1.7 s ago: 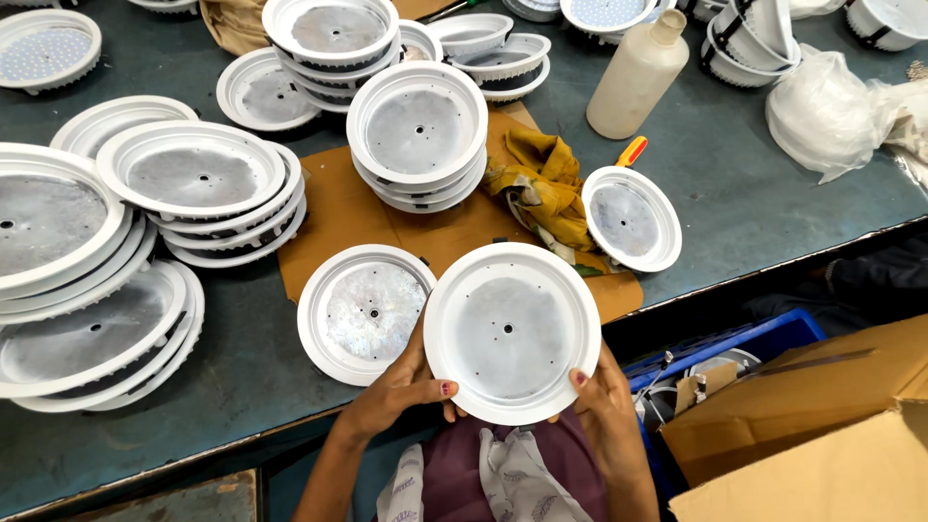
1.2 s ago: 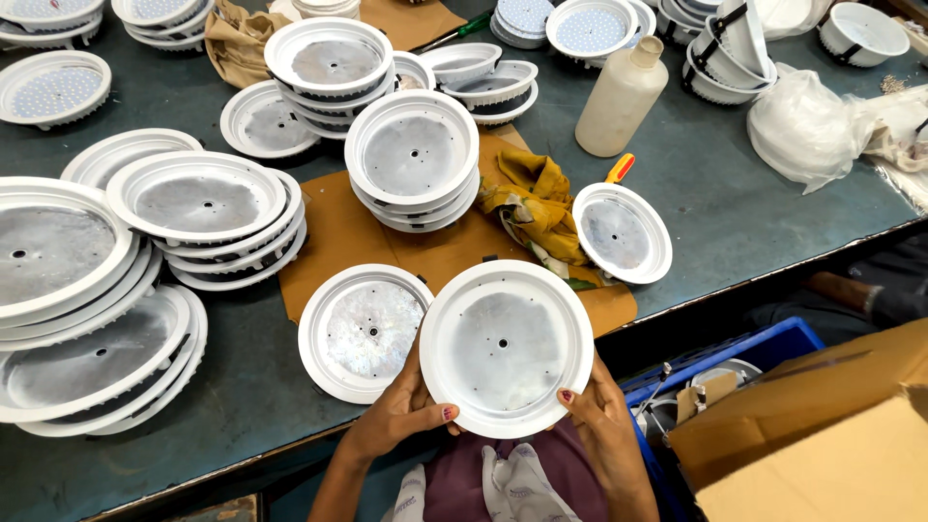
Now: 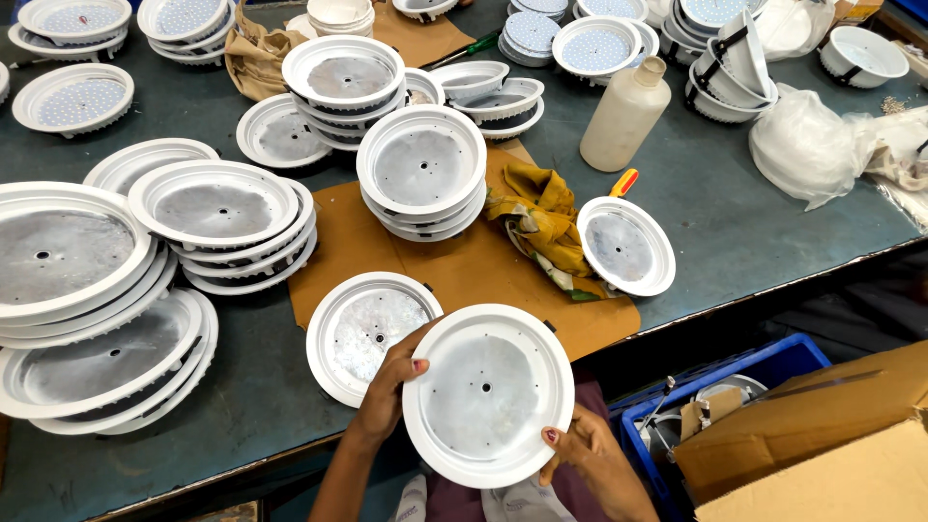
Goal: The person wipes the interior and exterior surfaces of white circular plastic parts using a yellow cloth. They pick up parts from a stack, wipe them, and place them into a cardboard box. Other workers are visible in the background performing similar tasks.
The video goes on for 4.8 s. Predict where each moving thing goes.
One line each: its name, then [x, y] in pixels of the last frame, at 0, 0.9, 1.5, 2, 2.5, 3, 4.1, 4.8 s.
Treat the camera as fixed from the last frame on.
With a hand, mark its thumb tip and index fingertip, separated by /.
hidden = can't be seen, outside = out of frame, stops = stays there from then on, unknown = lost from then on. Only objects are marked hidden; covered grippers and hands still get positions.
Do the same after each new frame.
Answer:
white round housing with grey metal centre: [487, 393] [519, 384] [534, 372] [546, 361] [538, 357] [531, 359] [524, 369] [527, 370]
left hand: [423, 367]/[449, 323] [434, 329]/[476, 321] [453, 331]/[481, 314] [478, 384]/[484, 318] [461, 370]/[473, 319] [454, 369]/[466, 318] [380, 352]/[376, 314] [332, 367]/[320, 347]
right hand: [544, 430]/[528, 418] [567, 432]/[553, 419] [584, 423]/[567, 415] [591, 418]/[577, 408] [637, 407]/[568, 401] [606, 422]/[563, 402] [571, 427]/[551, 410] [571, 430]/[554, 408]

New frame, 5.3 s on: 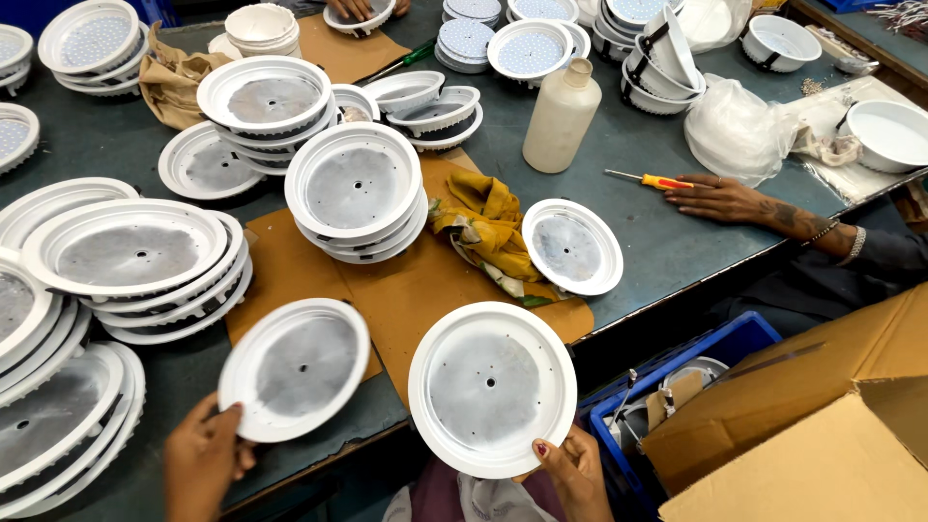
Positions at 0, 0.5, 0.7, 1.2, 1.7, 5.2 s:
white round housing with grey metal centre: [492, 387] [477, 400] [462, 393] [425, 361] [424, 348] [434, 346]
white round housing with shiny metal centre: [296, 368] [253, 347] stops
left hand: [239, 408]/[234, 393] [264, 393]/[211, 372] [420, 348]/[410, 305] [435, 309]/[437, 292] [437, 298]/[436, 280] [450, 293]/[436, 280]
right hand: [541, 443]/[523, 424] [531, 454]/[512, 430] [513, 441]/[493, 423] [519, 345]/[505, 358] [590, 262]/[598, 256] unknown

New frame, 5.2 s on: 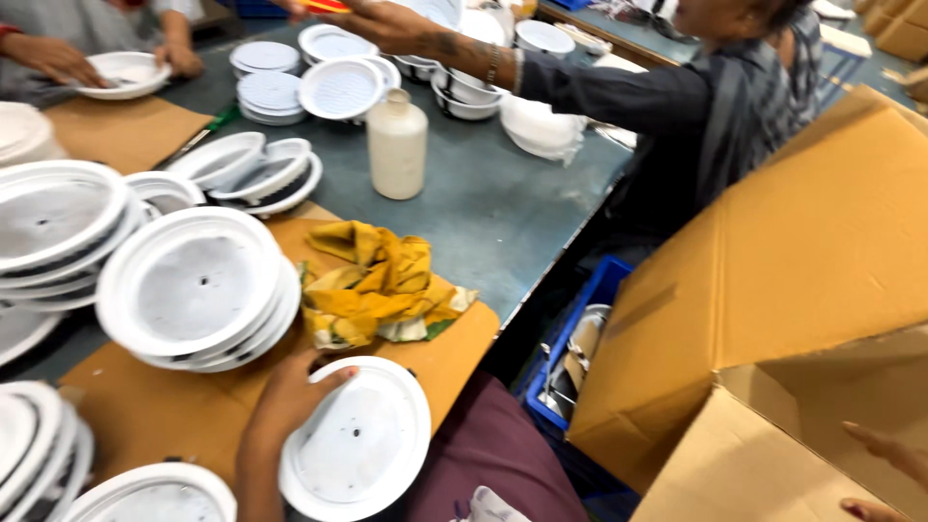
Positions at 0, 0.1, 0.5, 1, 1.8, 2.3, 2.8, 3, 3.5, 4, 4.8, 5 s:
white round housing with grey metal centre: [355, 436] [355, 441] [349, 445] [334, 434] [330, 432] [331, 435] stops
yellow cloth: [371, 287] [371, 287] [371, 287] [367, 281] [394, 253] [407, 253] [408, 247] [411, 249] [400, 261] [403, 247] [396, 280] [381, 289]
left hand: [352, 372]/[332, 362] [351, 374]/[335, 358] [321, 349]/[311, 361] [308, 358]/[297, 364] [305, 357]/[297, 367] [304, 357]/[301, 360] [321, 384]/[321, 363] [314, 377]/[314, 358] [314, 381]/[312, 362] [314, 381]/[312, 360] [293, 347]/[308, 379] [304, 355]/[305, 381]

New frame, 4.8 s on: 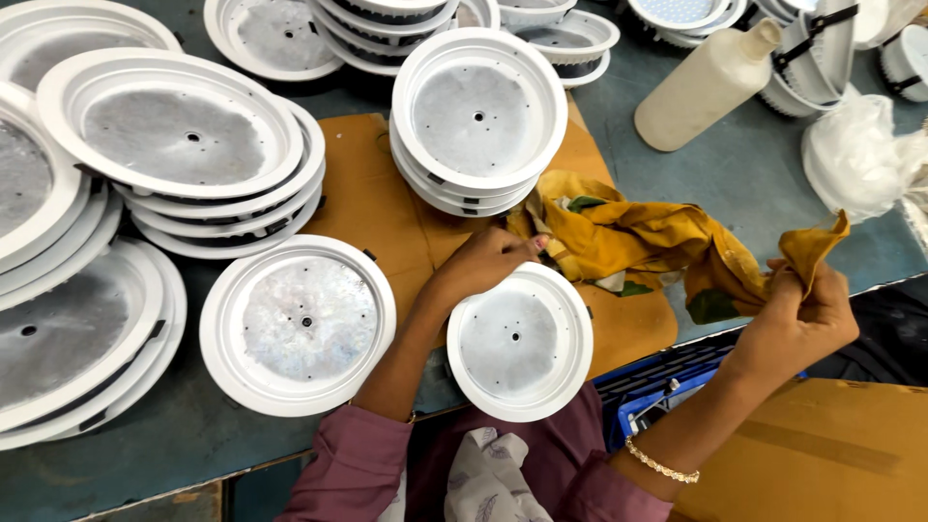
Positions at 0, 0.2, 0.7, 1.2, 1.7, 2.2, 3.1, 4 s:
white round housing with grey metal centre: [519, 341] [517, 341] [510, 343] [505, 353] stops
yellow cloth: [652, 244] [638, 243] [630, 254] [614, 267] [604, 269] [599, 267] [596, 264] [611, 279]
left hand: [542, 242]/[522, 274] [542, 255]/[520, 274] [529, 293]/[543, 273] [532, 302]/[547, 284] [530, 305]/[546, 291] [527, 303]/[546, 292] [529, 304]/[545, 289] [538, 306]/[552, 287]
right hand: [786, 272]/[781, 255] [744, 286]/[740, 273] [702, 358]/[702, 345] [587, 416]/[593, 397] [574, 372]/[583, 345] [568, 370]/[579, 351] [564, 382]/[576, 363] [609, 414]/[606, 400]

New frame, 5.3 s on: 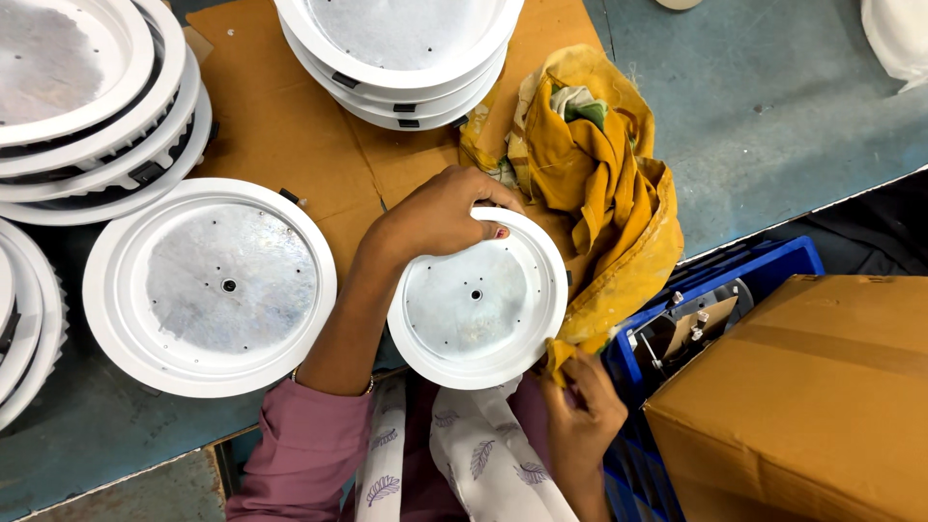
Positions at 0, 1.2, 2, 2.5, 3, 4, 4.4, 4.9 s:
white round housing with grey metal centre: [477, 297] [475, 299] [472, 299] [472, 297] [476, 299] [476, 301] [476, 300] [475, 268]
yellow cloth: [597, 188] [590, 195] [586, 199] [584, 196] [591, 196] [592, 195] [594, 226] [606, 242]
left hand: [507, 239]/[524, 217] [506, 237]/[522, 216] [500, 239]/[518, 224] [497, 237]/[515, 225] [499, 238]/[517, 223] [500, 241]/[520, 226] [501, 239]/[520, 216] [450, 328]/[403, 293]
right hand: [551, 368]/[566, 355] [555, 348]/[566, 340] [542, 365]/[552, 357] [540, 364]/[549, 349] [533, 373]/[535, 362] [553, 340]/[561, 359] [574, 396]/[563, 387] [622, 384]/[617, 364]

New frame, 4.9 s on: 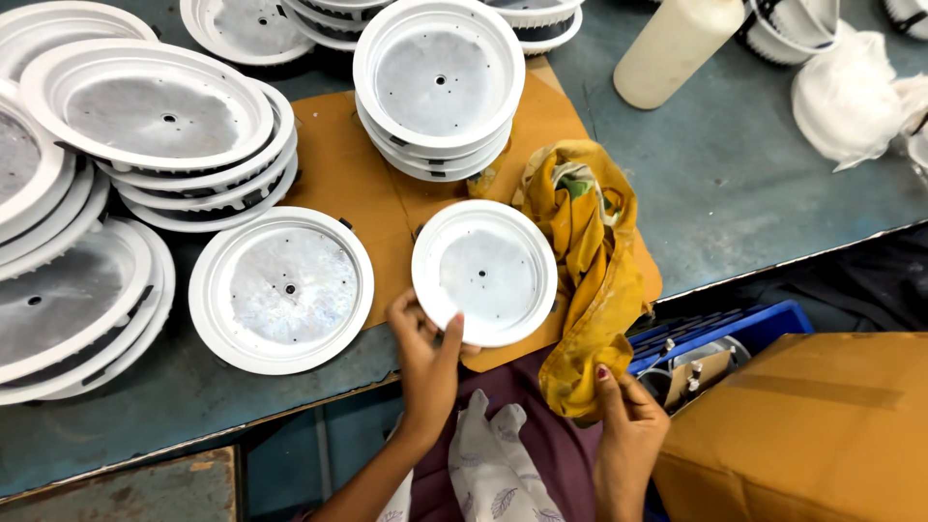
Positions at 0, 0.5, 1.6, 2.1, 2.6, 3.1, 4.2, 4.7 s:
white round housing with grey metal centre: [483, 273] [481, 294] stops
yellow cloth: [587, 261] [582, 259] [579, 240] stops
left hand: [463, 317]/[428, 292] [477, 286]/[454, 275] [530, 235]/[515, 226] stops
right hand: [606, 376]/[602, 363] [591, 359]/[589, 346] [535, 358]/[543, 348] [535, 356]/[541, 348] [538, 357]/[546, 349] [542, 355]/[548, 349] [546, 350]/[552, 346] [555, 357]/[557, 346]

